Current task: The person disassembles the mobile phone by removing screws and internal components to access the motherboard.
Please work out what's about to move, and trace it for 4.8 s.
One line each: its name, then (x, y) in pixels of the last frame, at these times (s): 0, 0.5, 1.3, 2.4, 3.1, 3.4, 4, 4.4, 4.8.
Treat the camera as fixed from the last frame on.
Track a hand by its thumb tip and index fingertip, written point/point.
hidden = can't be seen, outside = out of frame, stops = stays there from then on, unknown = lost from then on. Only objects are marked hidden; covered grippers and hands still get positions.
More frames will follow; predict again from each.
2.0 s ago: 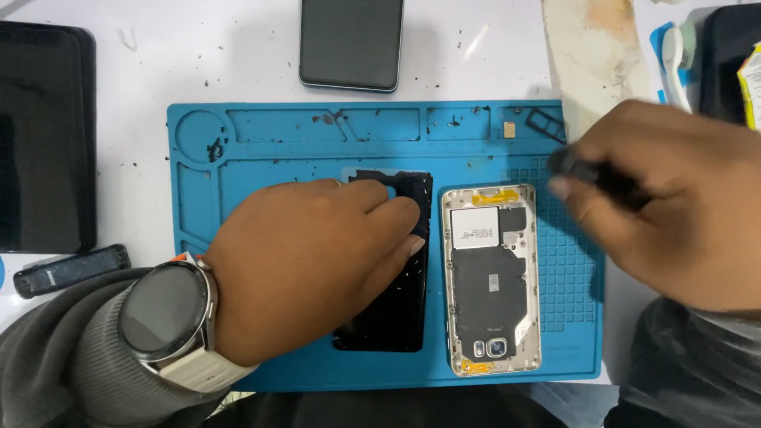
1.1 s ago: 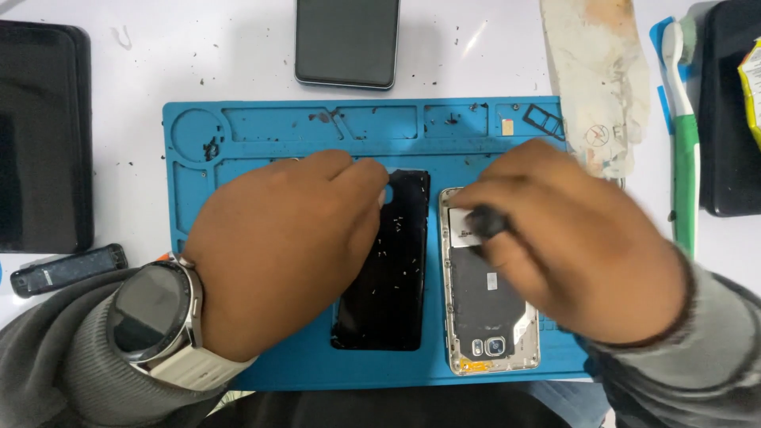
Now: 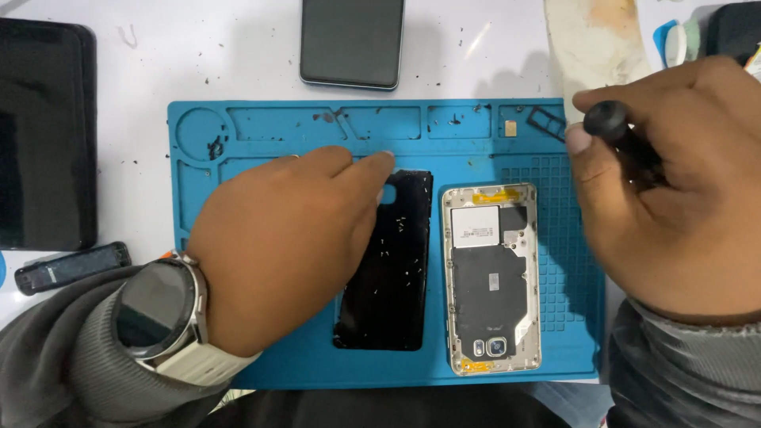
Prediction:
black and yellow precision screwdriver: (624, 139) (679, 135) (632, 172) (635, 183) (627, 186) (604, 200) (644, 177) stops
left hand: (365, 197)/(380, 169) (376, 230)/(400, 206) (371, 228)/(351, 248) (379, 220)/(348, 248) (385, 223)/(353, 245) stops
right hand: (582, 123)/(591, 101) (694, 146)/(700, 131) (663, 161)/(711, 78) (652, 191)/(679, 84) (593, 197)/(611, 175) (600, 227)/(626, 146) (631, 201)/(690, 80) (635, 217)/(717, 57) (642, 212)/(721, 53)

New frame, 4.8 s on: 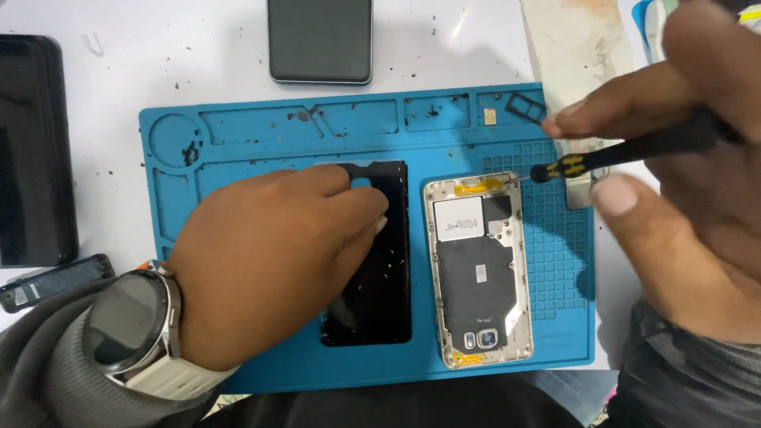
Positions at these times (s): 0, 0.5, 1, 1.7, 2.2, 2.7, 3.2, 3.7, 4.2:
black and yellow precision screwdriver: (618, 155) (661, 140) (539, 184) (501, 175) (562, 165) (589, 175) (548, 248) (528, 239) (452, 265)
left hand: (370, 221)/(335, 244) (372, 222)/(335, 243) (370, 222)/(338, 241) (369, 220)/(332, 240) (368, 221)/(335, 243) (366, 221)/(334, 242) (367, 223)/(335, 239) (357, 218)/(326, 245) (351, 223)/(328, 240)
right hand: (619, 194)/(687, 23) (653, 119)/(618, 121) (526, 190)/(526, 180) (517, 182)/(527, 173) (557, 177)/(541, 166) (540, 185)/(540, 182) (555, 257)/(514, 241) (529, 254)/(531, 242) (443, 259)/(423, 236)

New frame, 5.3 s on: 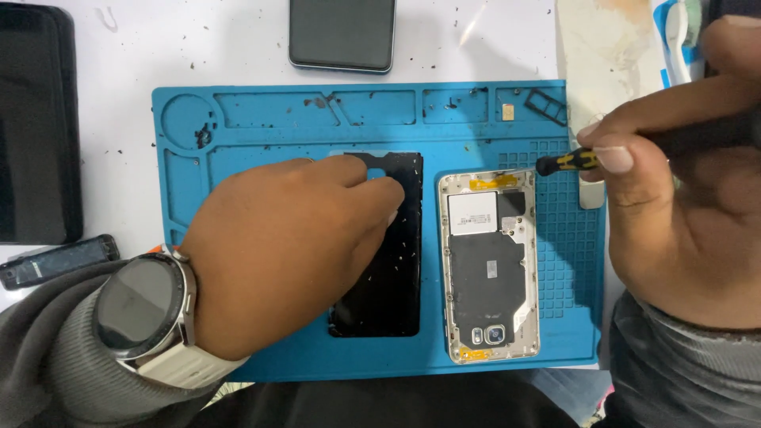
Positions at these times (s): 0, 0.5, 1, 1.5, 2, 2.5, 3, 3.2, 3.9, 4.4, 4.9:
black and yellow precision screwdriver: (636, 145) (629, 157) (614, 170) (602, 180) (631, 165) (627, 163) (607, 185) (632, 162) (641, 151) (624, 164) (622, 158)
right hand: (607, 138)/(665, 46) (586, 158)/(671, 71) (596, 202)/(645, 73) (546, 193)/(586, 140) (605, 196)/(684, 57) (596, 217)/(695, 50) (548, 197)/(650, 98) (600, 196)/(711, 31) (603, 171)/(721, 16) (588, 210)/(703, 54) (589, 177)/(590, 129)

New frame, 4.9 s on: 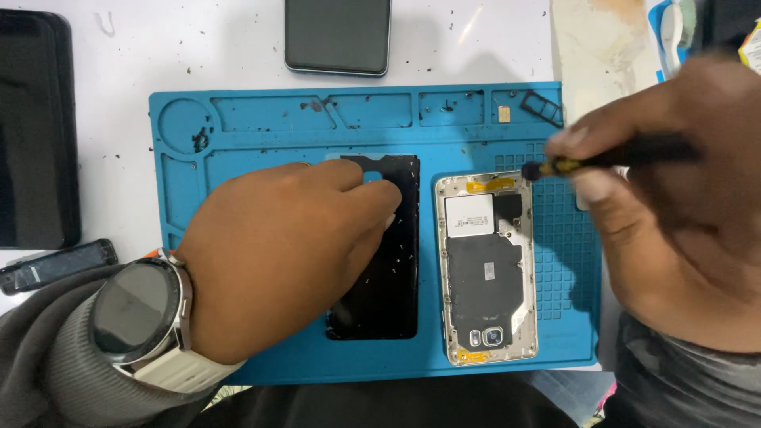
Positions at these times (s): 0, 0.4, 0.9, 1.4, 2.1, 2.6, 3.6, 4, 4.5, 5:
black and yellow precision screwdriver: (612, 156) (560, 173) (514, 181) (492, 183) (488, 158) (509, 169) (479, 162) (508, 165) (469, 257) (687, 194)
left hand: (373, 215)/(346, 234) (372, 215)/(342, 238) (374, 219)/(346, 236) (378, 215)/(343, 237) (377, 215)/(342, 236) (376, 218)/(346, 233) (380, 219)/(342, 235) (377, 218)/(340, 237) (354, 220)/(336, 241) (358, 225)/(335, 242)
right hand: (581, 174)/(582, 127) (543, 183)/(532, 170) (506, 192)/(509, 171) (500, 188)/(514, 185) (497, 177)/(512, 167) (511, 188)/(524, 173) (501, 188)/(513, 184) (512, 185)/(535, 184) (449, 237)/(438, 247) (689, 186)/(664, 138)

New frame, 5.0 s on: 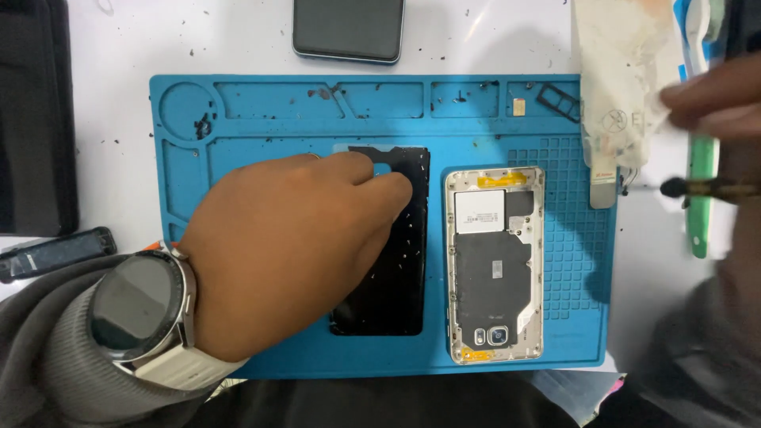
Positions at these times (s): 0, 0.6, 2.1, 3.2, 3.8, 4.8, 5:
black and yellow precision screwdriver: (713, 188) (653, 167) (656, 167) (656, 177) (666, 185) (663, 173) (658, 191)
left hand: (371, 213)/(347, 229) (380, 212)/(354, 229) (386, 206)/(350, 224) (389, 215)/(354, 230) stops
right hand: (716, 180)/(692, 130) (694, 166)/(646, 157) (621, 199)/(643, 115) (639, 173)/(614, 162) (622, 208)/(626, 148) (631, 175)/(634, 146) (609, 215)/(634, 144)

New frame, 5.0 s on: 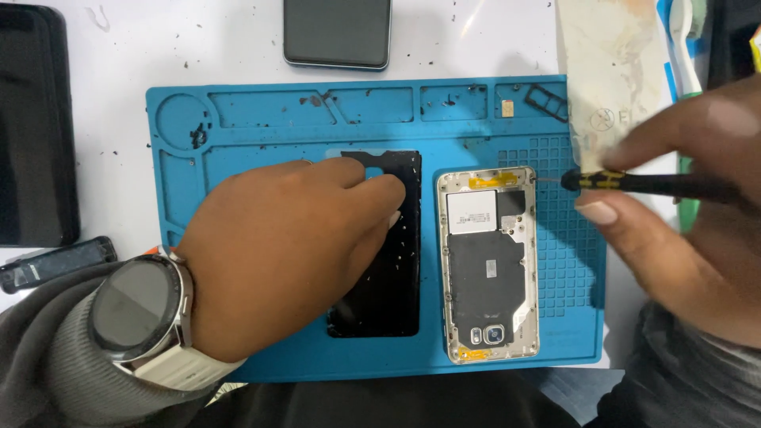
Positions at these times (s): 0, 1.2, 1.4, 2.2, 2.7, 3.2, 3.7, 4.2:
black and yellow precision screwdriver: (642, 183) (647, 178) (644, 171) (652, 161) (651, 167) (693, 149) (564, 173) (550, 164)
right hand: (594, 208)/(617, 138) (594, 189)/(631, 151) (603, 184)/(617, 130) (630, 173)/(627, 126) (620, 178)/(599, 149) (714, 54)/(694, 53) (549, 187)/(563, 172) (552, 178)/(577, 172)

